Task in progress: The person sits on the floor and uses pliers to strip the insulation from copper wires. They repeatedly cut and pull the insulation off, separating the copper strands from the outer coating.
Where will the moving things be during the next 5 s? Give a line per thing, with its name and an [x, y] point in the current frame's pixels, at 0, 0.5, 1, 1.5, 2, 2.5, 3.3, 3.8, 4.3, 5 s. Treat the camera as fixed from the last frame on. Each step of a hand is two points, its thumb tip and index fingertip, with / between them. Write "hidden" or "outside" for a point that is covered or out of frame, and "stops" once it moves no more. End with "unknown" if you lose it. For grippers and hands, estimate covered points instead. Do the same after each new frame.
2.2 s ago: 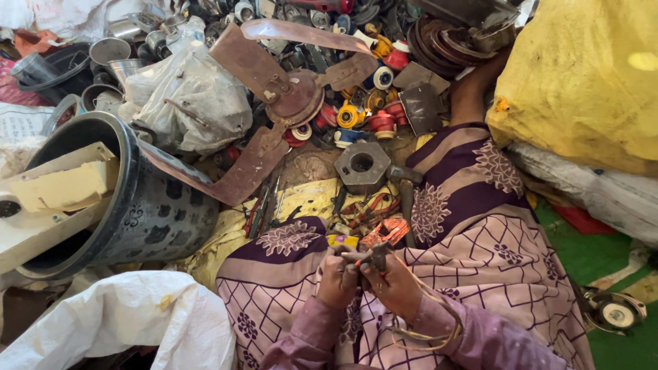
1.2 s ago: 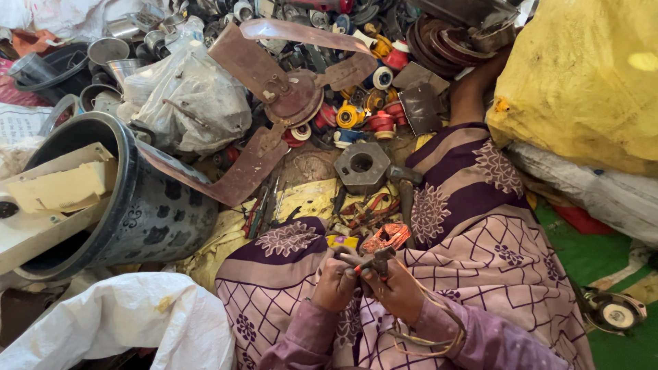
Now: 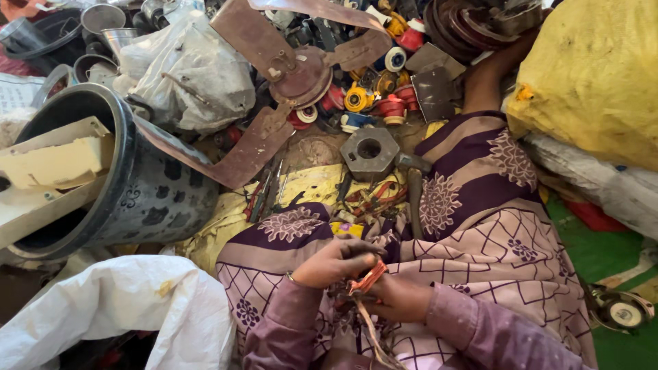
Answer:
red-handled pliers: [355, 295] [425, 200] [405, 237] [372, 239] [378, 237] [372, 244] [367, 238] stops
copper wire coil: [368, 275] [287, 181] [306, 184] [313, 194] [324, 201] [335, 209] [321, 204] [327, 206] [326, 205] [319, 205]
left hand: [369, 260]/[380, 255] [268, 177]/[268, 174] [287, 174]/[292, 172] [320, 199]/[321, 175] [320, 201]/[328, 185] [317, 196]/[326, 194] [309, 195]/[313, 187] stops
right hand: [363, 307]/[348, 294] [426, 207]/[413, 207] [401, 242]/[381, 213] [366, 248]/[360, 235] [367, 239]/[360, 233] [369, 253]/[360, 247] [364, 244]/[353, 247] [364, 245]/[353, 251] stops

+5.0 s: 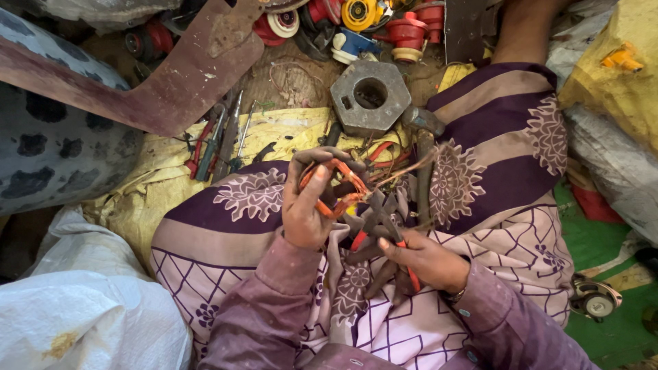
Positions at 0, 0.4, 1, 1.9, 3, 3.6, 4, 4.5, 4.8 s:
copper wire coil: [334, 188] [334, 189] [329, 193] [330, 213] [350, 208] [354, 210] stops
left hand: [322, 171]/[328, 159] [331, 174]/[338, 163] [330, 179]/[337, 171] [356, 210]/[351, 188] [371, 212]/[379, 186] [375, 212]/[383, 189] stops
right hand: [382, 242]/[360, 237] [374, 249]/[357, 238] [374, 257]/[357, 247] [372, 254]/[357, 237] [396, 240]/[358, 238] [399, 234]/[360, 232] stops

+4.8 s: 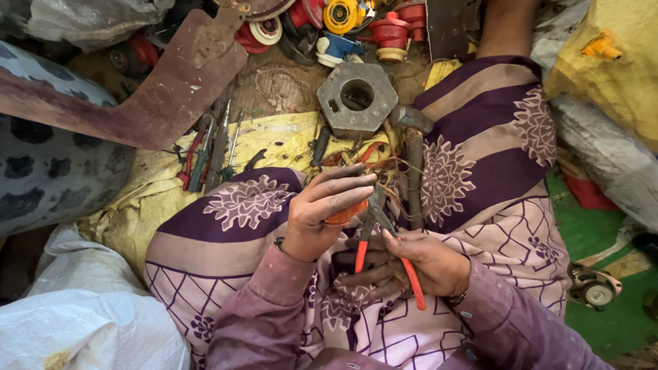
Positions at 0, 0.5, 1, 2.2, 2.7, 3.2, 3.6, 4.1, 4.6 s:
copper wire coil: [345, 211] [341, 205] [343, 210] [349, 218] [338, 205] [330, 192] [327, 193] [328, 195] [329, 199]
left hand: [364, 216]/[370, 188] [360, 206]/[365, 180] [363, 215]/[368, 186] [365, 216]/[374, 198] [352, 204]/[363, 183] [345, 192]/[350, 171] [335, 190]/[346, 177] [329, 178]/[342, 170] [338, 187]/[341, 178]
right hand: [389, 229]/[352, 240] [388, 229]/[350, 235] [390, 230]/[352, 234] [393, 228]/[353, 247] [375, 247]/[355, 242] [371, 249]/[357, 254] [371, 259]/[366, 266] [370, 258]/[352, 240] [366, 250]/[358, 246]

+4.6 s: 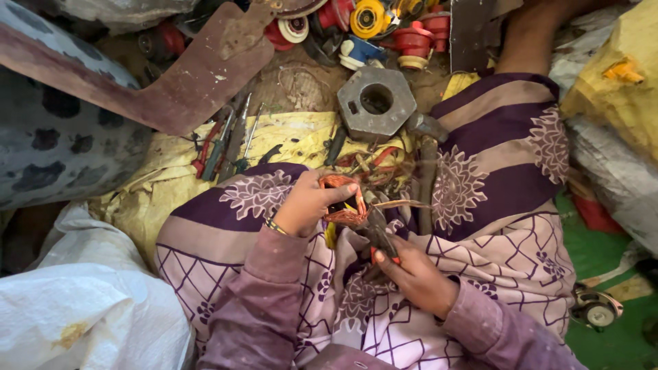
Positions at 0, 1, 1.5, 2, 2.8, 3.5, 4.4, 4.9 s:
red-handled pliers: [379, 236] [378, 235] [416, 220] [409, 225] [394, 220] [401, 218] [415, 214] [403, 212]
copper wire coil: [343, 199] [341, 192] [335, 182] [333, 175] [347, 188] [378, 207] [381, 193] [367, 186]
left hand: [354, 189]/[357, 180] [346, 176]/[345, 172] [339, 170]/[342, 160] [342, 167]/[343, 153] [359, 181]/[353, 157] [380, 208]/[392, 182] [386, 199]/[387, 171] [364, 176]/[370, 162]
right hand: [376, 253]/[368, 249] [366, 252]/[373, 236] [413, 217]/[391, 222] [399, 226]/[391, 249] [388, 225]/[376, 208] [386, 226]/[377, 219] [401, 215]/[394, 230] [393, 213]/[388, 216]

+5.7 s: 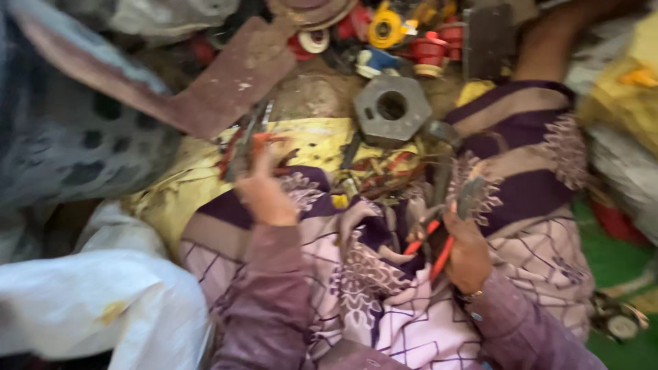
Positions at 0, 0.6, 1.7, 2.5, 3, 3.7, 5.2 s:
red-handled pliers: [452, 219] [402, 227] [384, 252] [419, 307] [405, 340] [406, 326] [406, 326]
copper wire coil: [265, 149] [254, 168] stops
copper wire coil with tape bands: hidden hidden hidden hidden hidden [380, 142] [422, 198]
left hand: [271, 150]/[263, 132] [383, 179]/[420, 194] [409, 176]/[382, 181] [234, 23]/[256, 20] [330, 155]/[328, 151] [340, 137]/[346, 136] [407, 207]/[395, 195]
right hand: [450, 208]/[425, 220] [393, 232]/[395, 253] [384, 261]/[375, 252] [419, 328]/[390, 299] [418, 347]/[376, 327] [411, 286]/[385, 259] [441, 204]/[429, 191]

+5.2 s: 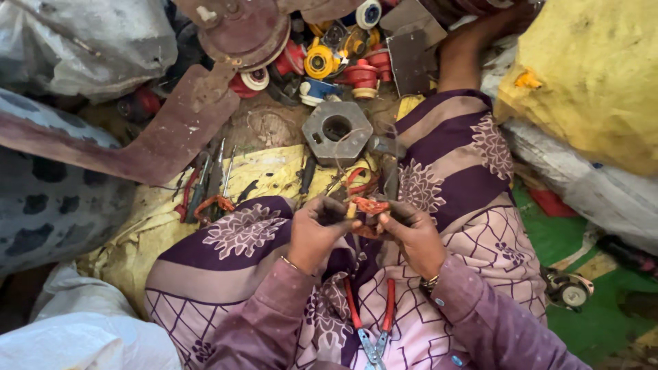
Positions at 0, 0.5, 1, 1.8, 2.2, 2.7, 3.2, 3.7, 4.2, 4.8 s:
left hand: [356, 225]/[344, 215] [354, 224]/[346, 220] [352, 216]/[346, 215] [345, 207]/[341, 197] [352, 217]/[345, 211] [348, 219]/[343, 216] [348, 219]/[341, 208] [347, 220]/[335, 214] [347, 222]/[341, 214] [353, 237]/[356, 237]
right hand: [385, 216]/[375, 206] [385, 218]/[375, 207] [376, 224]/[370, 205] [384, 215]/[378, 199] [369, 231]/[367, 204] [370, 228]/[367, 205] [379, 218]/[374, 200] [362, 234]/[361, 220] [370, 227]/[366, 214] [368, 230]/[366, 217]

